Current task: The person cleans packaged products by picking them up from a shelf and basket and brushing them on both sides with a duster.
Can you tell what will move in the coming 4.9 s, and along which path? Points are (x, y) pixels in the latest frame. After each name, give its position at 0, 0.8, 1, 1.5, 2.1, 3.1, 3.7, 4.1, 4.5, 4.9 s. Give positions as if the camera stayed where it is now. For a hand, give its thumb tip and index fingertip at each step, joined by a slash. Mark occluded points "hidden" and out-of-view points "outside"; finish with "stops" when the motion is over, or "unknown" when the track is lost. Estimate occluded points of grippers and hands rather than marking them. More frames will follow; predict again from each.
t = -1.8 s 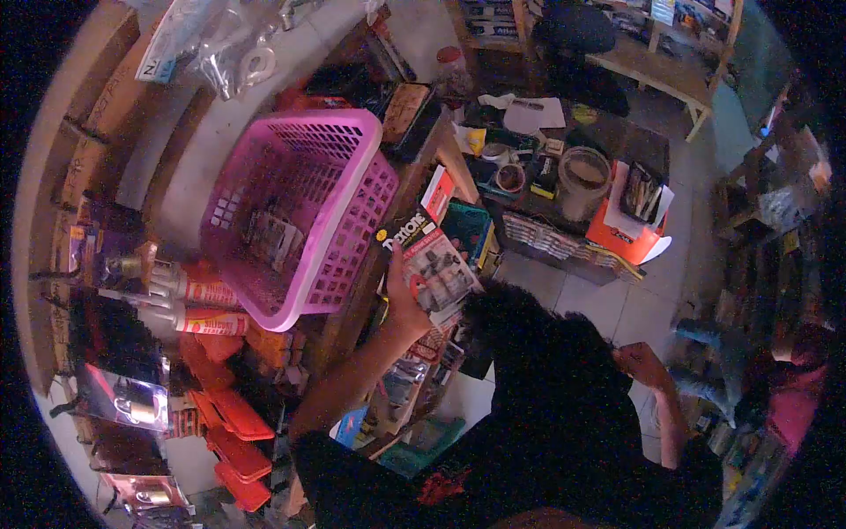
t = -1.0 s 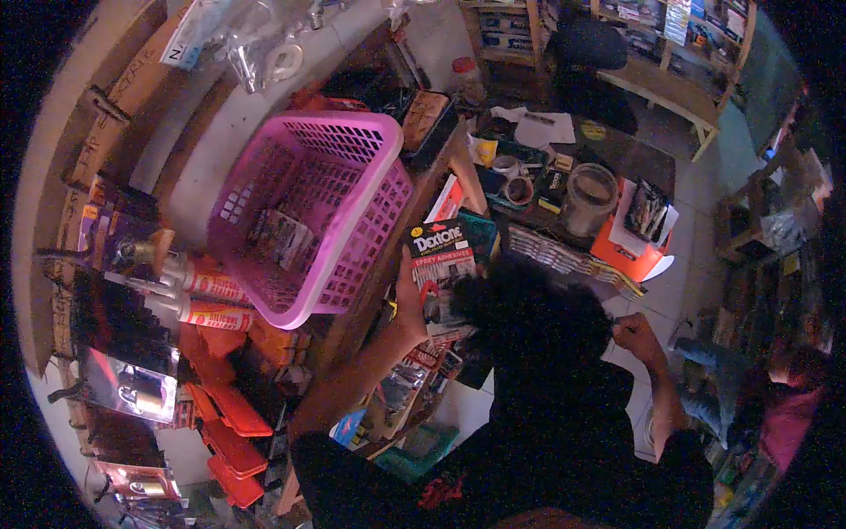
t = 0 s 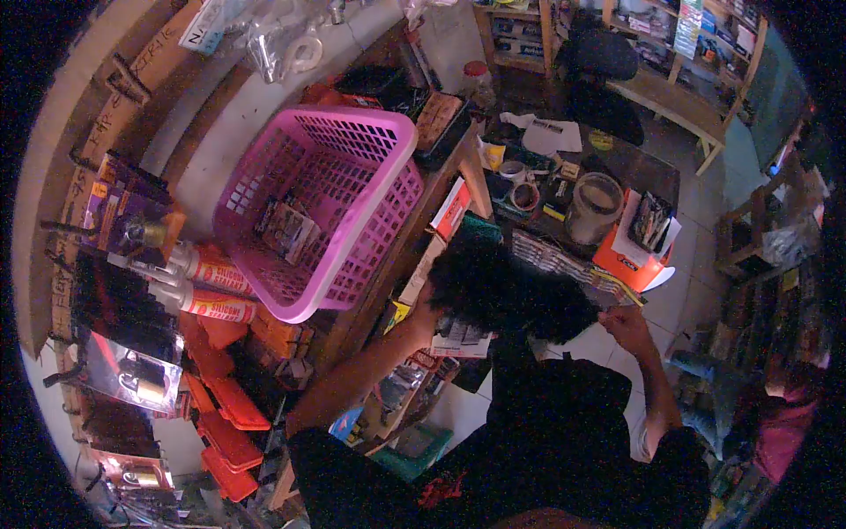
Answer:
black feather duster: (516, 294) (508, 305) (520, 269) (520, 262) (531, 236) (509, 298) (523, 313) (509, 282) (487, 281) (500, 269)
Dextone epoxy adhesive pack: (460, 324) (465, 297) (465, 300) (468, 299) (465, 295) (466, 310) (460, 305) (458, 297) (458, 304) (459, 294)
left hand: (441, 265)/(472, 269) (440, 259)/(473, 264) (438, 260)/(470, 263) (444, 254)/(470, 268) (439, 255)/(485, 264) (443, 260)/(471, 258) (420, 254)/(473, 264) (408, 251)/(463, 244) stops
right hand: (603, 312)/(616, 327) (597, 312)/(611, 324) (598, 310)/(612, 324) (595, 304)/(605, 321) (594, 294)/(604, 317) (592, 326)/(609, 339) (611, 327)/(627, 345) (586, 329)/(599, 351) (565, 330)/(577, 353) (576, 320)/(590, 346)

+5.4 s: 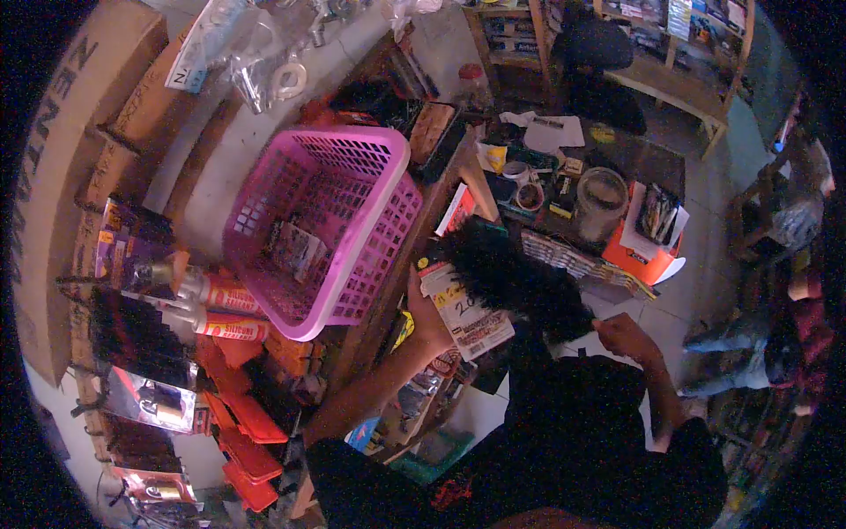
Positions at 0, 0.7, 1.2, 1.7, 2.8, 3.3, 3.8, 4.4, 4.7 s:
black feather duster: (516, 280) (534, 344) (537, 351) (529, 316) (524, 283) (534, 292) (517, 280) (525, 328) (526, 353)
Dextone epoxy adhesive pack: (464, 305) (457, 289) (458, 291) (470, 319) (478, 318) (473, 310) (474, 314) (458, 286) (459, 285)
left hand: (410, 266)/(463, 256) (409, 266)/(462, 259) (407, 266)/(462, 259) (435, 266)/(486, 265) (439, 267)/(488, 265) (434, 261)/(483, 260) (436, 268)/(481, 260) (417, 259)/(472, 254) (412, 255)/(466, 249)
right hand: (593, 328)/(613, 344) (618, 346)/(629, 360) (625, 347)/(634, 360) (618, 328)/(621, 341) (615, 318)/(619, 331) (621, 314)/(622, 328) (609, 306)/(611, 318) (612, 341)/(629, 348) (616, 332)/(632, 343)

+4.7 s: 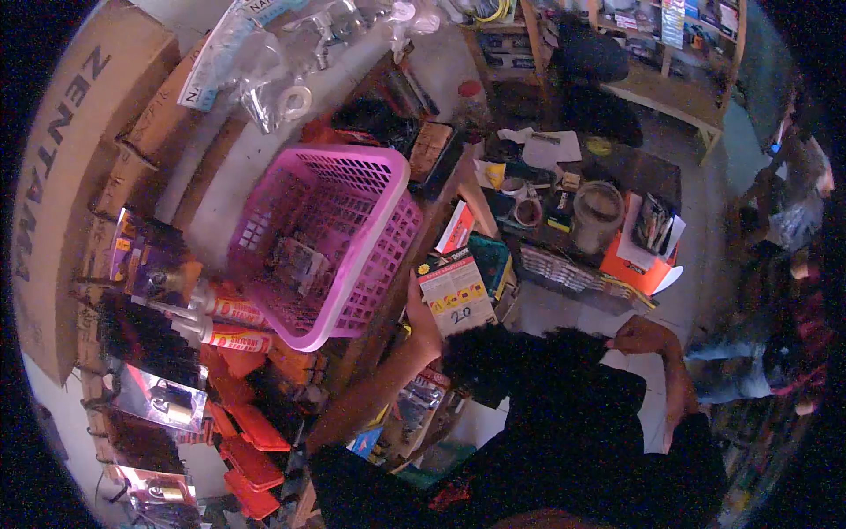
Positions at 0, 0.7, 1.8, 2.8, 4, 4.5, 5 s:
black feather duster: (525, 364) (499, 299) (493, 285) (515, 349) (315, 221) (287, 237) (297, 220)
Dextone epoxy adhesive pack: (457, 299) (464, 321) (461, 314) (450, 300) (462, 310) (463, 301) (452, 310)
left hand: (412, 270)/(464, 264) (421, 277)/(464, 267) (435, 274)/(467, 269) (401, 279)/(446, 267) (411, 280)/(464, 271) (415, 272)/(468, 270) unknown
right hand: (612, 341)/(629, 351) (580, 336)/(602, 350) (573, 327)/(590, 348) (604, 348)/(611, 358) (392, 213)/(382, 173) (367, 207)/(346, 187) (378, 243)/(349, 179)

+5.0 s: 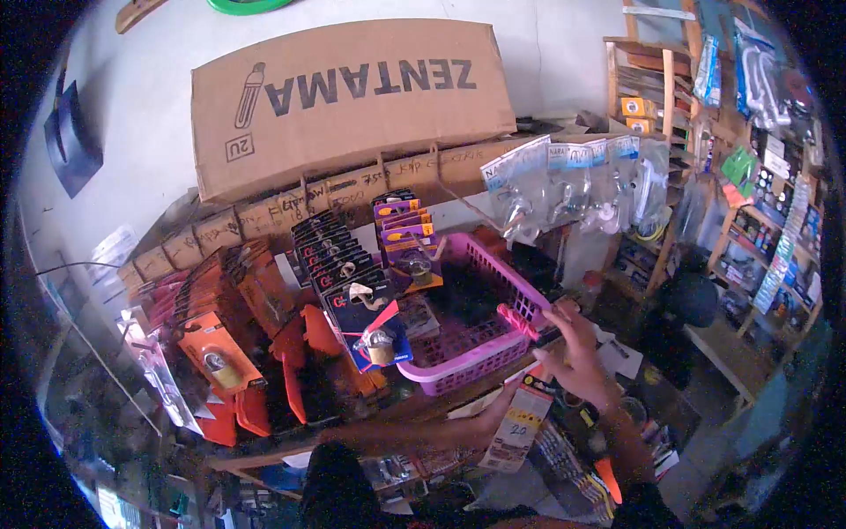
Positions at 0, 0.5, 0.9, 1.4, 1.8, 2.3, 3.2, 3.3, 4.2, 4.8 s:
Dextone epoxy adhesive pack: (515, 419) (524, 415) (533, 366) (522, 291) (513, 292) (465, 250) (453, 237) stops
Dextone epoxy adhesive pack: (418, 317) (418, 317) (418, 317) (418, 317) (418, 317) (418, 317) (418, 317) (418, 317) (434, 322) (464, 381)
right hand: (542, 353)/(553, 313) (537, 463)/(528, 404) (557, 384)/(547, 368) (556, 275)/(531, 277) (545, 274)/(519, 277) (486, 230)/(468, 235) (444, 327)/(440, 311) (431, 320)/(422, 300) (449, 311)/(437, 298) (489, 366)/(483, 361)

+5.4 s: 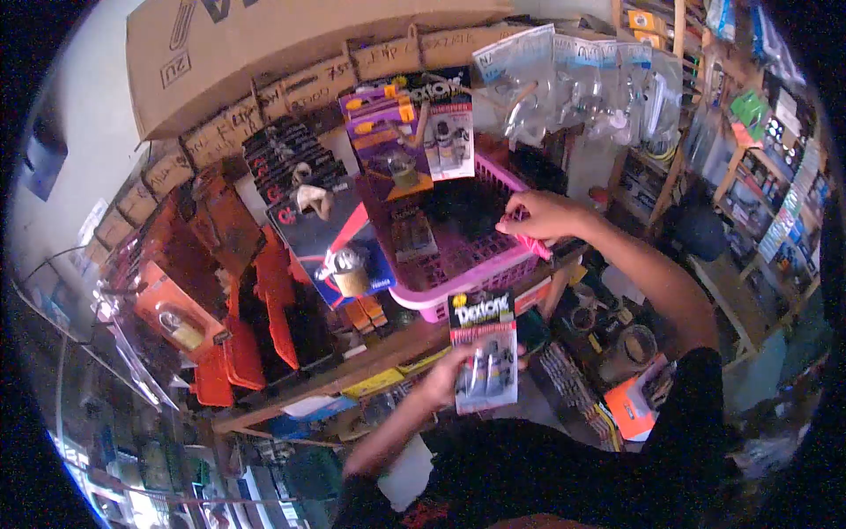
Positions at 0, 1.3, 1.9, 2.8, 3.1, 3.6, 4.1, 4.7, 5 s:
black feather duster: (469, 214) (547, 337) (521, 348) (556, 350) (553, 355) (525, 362) (529, 359) (526, 344) (528, 338)
Dextone epoxy adhesive pack: (484, 350) (499, 336) (491, 367) (506, 350) (502, 350) (495, 356) (495, 362) (490, 351) (490, 347)
left hand: (476, 343)/(513, 339) (492, 293)/(514, 317) (486, 305)/(498, 332) (488, 302)/(505, 330) (489, 302)/(507, 329) (490, 304)/(511, 330) (488, 315)/(512, 336) (484, 309)/(507, 332) (483, 306)/(507, 329)
right hand: (509, 226)/(516, 210) (549, 421)/(550, 427) (554, 414)/(556, 424) (562, 412)/(562, 427) (569, 413)/(568, 431) (561, 412)/(568, 430) (566, 412)/(570, 426) (560, 398)/(565, 413) (563, 395)/(569, 410)

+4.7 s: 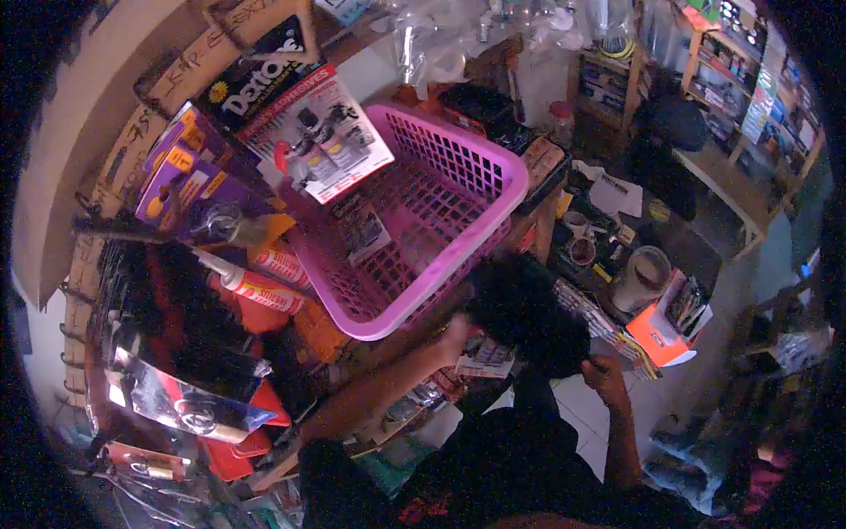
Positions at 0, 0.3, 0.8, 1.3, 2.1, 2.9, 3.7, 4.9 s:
Dextone epoxy adhesive pack: (486, 341) (484, 337) (483, 338) (479, 353) (484, 341) (489, 338) (487, 351) (485, 366)
right hand: (582, 364)/(591, 380) (584, 364)/(595, 379) (590, 361)/(597, 373) (589, 390)/(594, 401) (599, 386)/(603, 396) (586, 386)/(590, 400) (577, 394)/(583, 408) (582, 393)/(592, 405)

